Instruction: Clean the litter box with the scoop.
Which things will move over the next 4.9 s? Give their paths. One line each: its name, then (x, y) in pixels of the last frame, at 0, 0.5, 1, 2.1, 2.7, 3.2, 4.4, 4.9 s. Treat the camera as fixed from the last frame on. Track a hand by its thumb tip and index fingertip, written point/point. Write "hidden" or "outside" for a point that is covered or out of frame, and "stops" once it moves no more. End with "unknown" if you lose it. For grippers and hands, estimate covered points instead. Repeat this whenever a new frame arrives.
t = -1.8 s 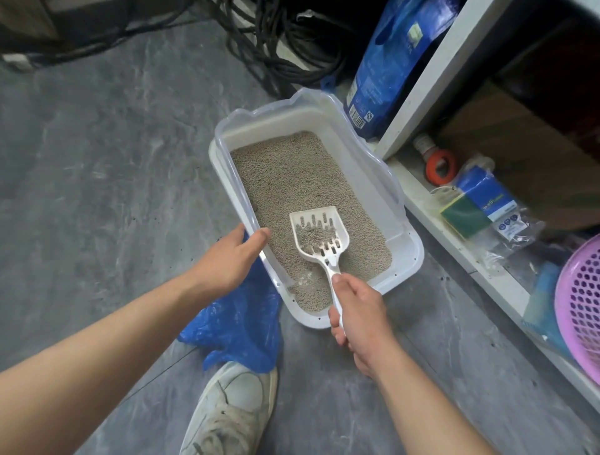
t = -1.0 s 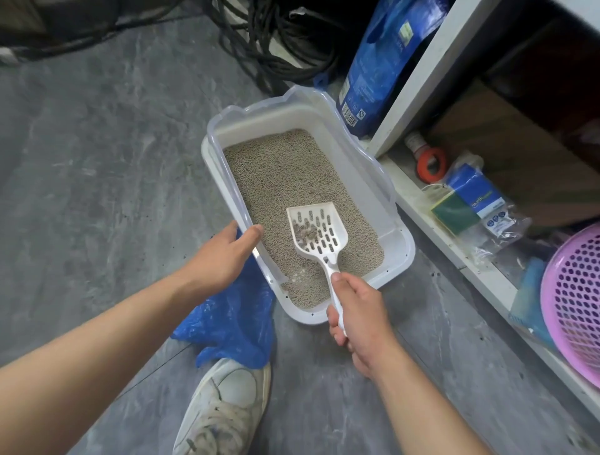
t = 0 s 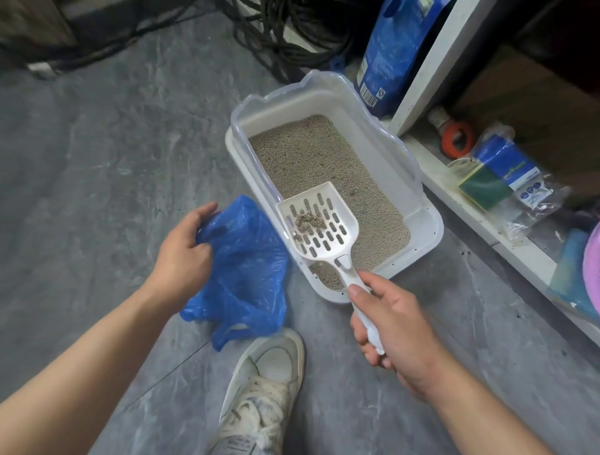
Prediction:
white slotted litter scoop: (330, 246) (257, 267) (255, 271) (266, 269) (296, 205) (390, 247) (355, 237) (326, 233)
thin blue plastic bag: (241, 272) (216, 282) (218, 277) (230, 276) (237, 285) stops
left hand: (203, 253)/(214, 208) (183, 266)/(198, 220) (188, 258)/(203, 213) (195, 258)/(209, 216) (227, 208)/(212, 185) (294, 188)/(251, 162) (286, 194)/(256, 167) (282, 195)/(261, 167)
right hand: (349, 282)/(340, 266) (274, 305)/(271, 289) (278, 301)/(275, 288) (289, 298)/(287, 271) (313, 257)/(311, 239) (401, 267)/(393, 270) (379, 242)/(377, 248) (343, 245)/(339, 252)

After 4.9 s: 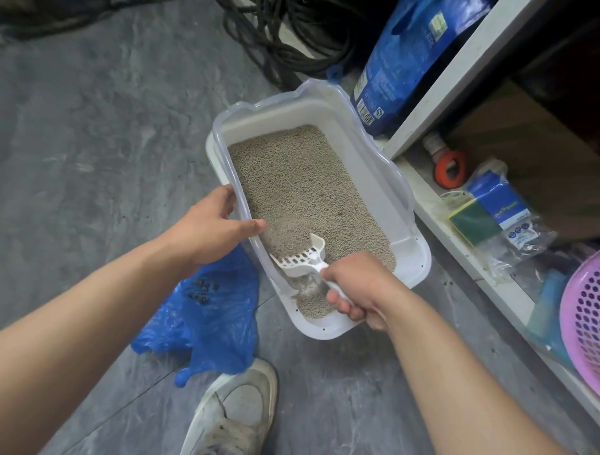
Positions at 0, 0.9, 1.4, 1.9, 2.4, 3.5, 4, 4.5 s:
white slotted litter scoop: (311, 263) (261, 182) (295, 197) (322, 247) (338, 273) (347, 278) (351, 277) (311, 284)
left hand: (267, 222)/(245, 182) (259, 225)/(257, 184) (260, 220)/(249, 179) (258, 220)/(242, 183) (255, 225)/(253, 192) (257, 224)/(252, 191) (270, 212)/(237, 183) (186, 274)/(200, 222)
right hand: (329, 277)/(324, 284) (266, 192)/(262, 194) (308, 221)/(300, 214) (332, 275)/(320, 273) (347, 304)/(336, 301) (356, 311)/(344, 307) (360, 313)/(348, 308) (326, 342)/(324, 322)

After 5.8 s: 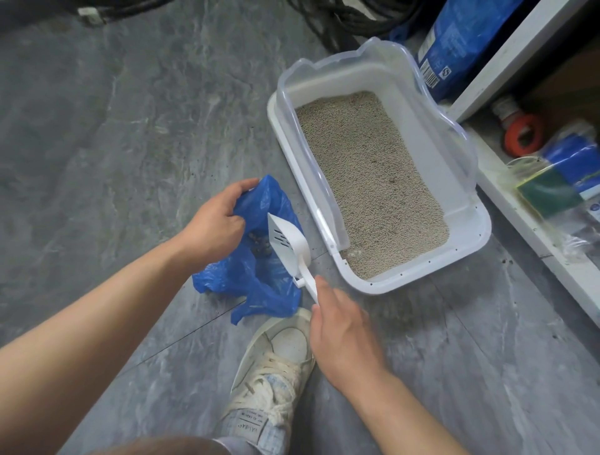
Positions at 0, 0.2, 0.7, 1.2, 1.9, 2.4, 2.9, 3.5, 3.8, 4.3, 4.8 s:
white slotted litter scoop: (296, 255) (299, 255) (318, 205) (441, 235) (417, 211) (397, 172) (377, 136) (370, 130) (386, 147) (405, 191) (408, 215)
thin blue plastic bag: (257, 255) (257, 255) (265, 269) stops
left hand: (228, 224)/(253, 180) (229, 223)/(253, 180) (270, 163)/(259, 146) (342, 179)/(308, 124) (333, 177)/(306, 132) (332, 176)/(306, 132) (330, 178)/(306, 131) (332, 177)/(306, 136) (334, 174)/(309, 132) (336, 177)/(307, 136) (331, 176)/(306, 136)
right hand: (316, 305)/(317, 272) (318, 303)/(320, 270) (332, 264)/(321, 240) (452, 260)/(439, 263) (432, 229)/(425, 234) (412, 189)/(403, 191) (384, 152)/(376, 156) (374, 142)/(368, 144) (395, 170)/(386, 171) (413, 219)/(403, 222) (414, 245)/(404, 246)

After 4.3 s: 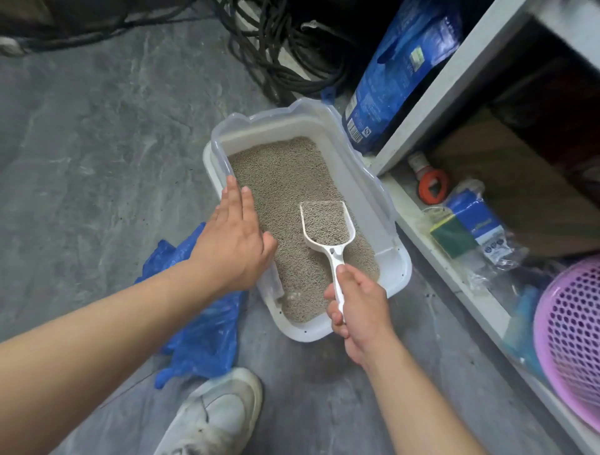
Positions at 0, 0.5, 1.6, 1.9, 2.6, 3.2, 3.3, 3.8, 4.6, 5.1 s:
white slotted litter scoop: (331, 241) (335, 264) (338, 281) (337, 277) (238, 289) (229, 299) stops
thin blue plastic bag: (195, 324) (195, 324) (195, 324) (195, 324) (183, 316) stops
left hand: (266, 229)/(239, 187) (261, 228)/(237, 188) (261, 229)/(237, 188) (262, 226)/(237, 183) (156, 268)/(186, 222) (156, 272)/(187, 229) (157, 270)/(187, 229) (159, 271)/(190, 229) stops
right hand: (339, 268)/(330, 271) (341, 293)/(332, 295) (346, 314)/(335, 316) (346, 312)/(335, 311) (255, 342)/(260, 312) (245, 351)/(248, 318) (246, 351)/(249, 318) (245, 353)/(250, 318) stops

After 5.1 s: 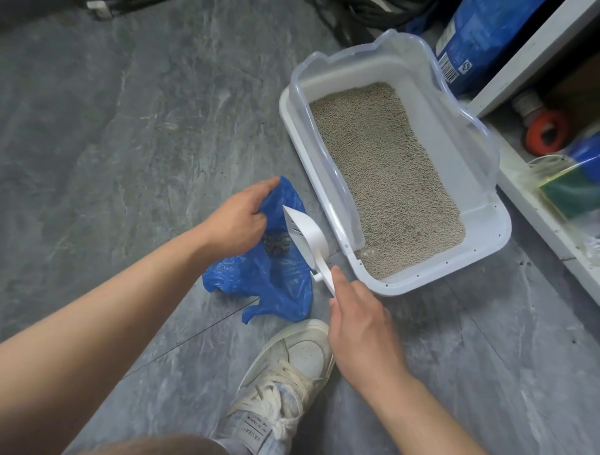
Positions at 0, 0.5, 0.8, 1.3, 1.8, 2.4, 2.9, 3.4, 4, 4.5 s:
white slotted litter scoop: (313, 247) (318, 246) (324, 230) (469, 200) (479, 212) (420, 247) (376, 219) (332, 143) (347, 141) (387, 162)
thin blue plastic bag: (267, 257) (267, 257) (278, 269) stops
left hand: (249, 216)/(272, 178) (252, 217)/(273, 177) (270, 199)/(275, 163) (364, 169)/(329, 121) (351, 182)/(324, 135) (344, 184)/(321, 134) (341, 184)/(320, 133) (340, 183)/(320, 133) (339, 180)/(320, 131) (344, 180)/(321, 132)
right hand: (331, 303)/(331, 268) (335, 302)/(338, 269) (343, 282)/(345, 245) (499, 237)/(485, 222) (518, 227)/(517, 235) (448, 246)/(453, 260) (395, 237)/(389, 242) (337, 157)/(332, 166) (363, 161)/(359, 152) (403, 185)/(399, 174)

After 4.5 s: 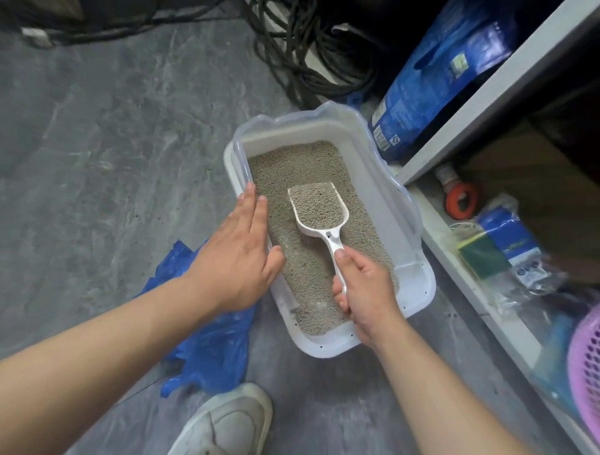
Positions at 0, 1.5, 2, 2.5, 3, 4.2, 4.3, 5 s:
white slotted litter scoop: (323, 224) (346, 264) (348, 269) (330, 284) (270, 298) (239, 305) (238, 307) (239, 296)
thin blue plastic bag: (208, 336) (208, 336) (208, 336) (208, 336) (199, 321) (188, 315) stops
left hand: (279, 244)/(259, 192) (278, 243)/(258, 193) (279, 243)/(258, 194) (273, 230)/(248, 181) (177, 280)/(197, 229) (154, 277)/(184, 230) (155, 278)/(185, 231) (151, 277)/(180, 229)
right hand: (338, 248)/(335, 236) (363, 292)/(360, 284) (365, 304)/(363, 290) (350, 330)/(349, 307) (284, 367)/(282, 346) (258, 369)/(259, 343) stops

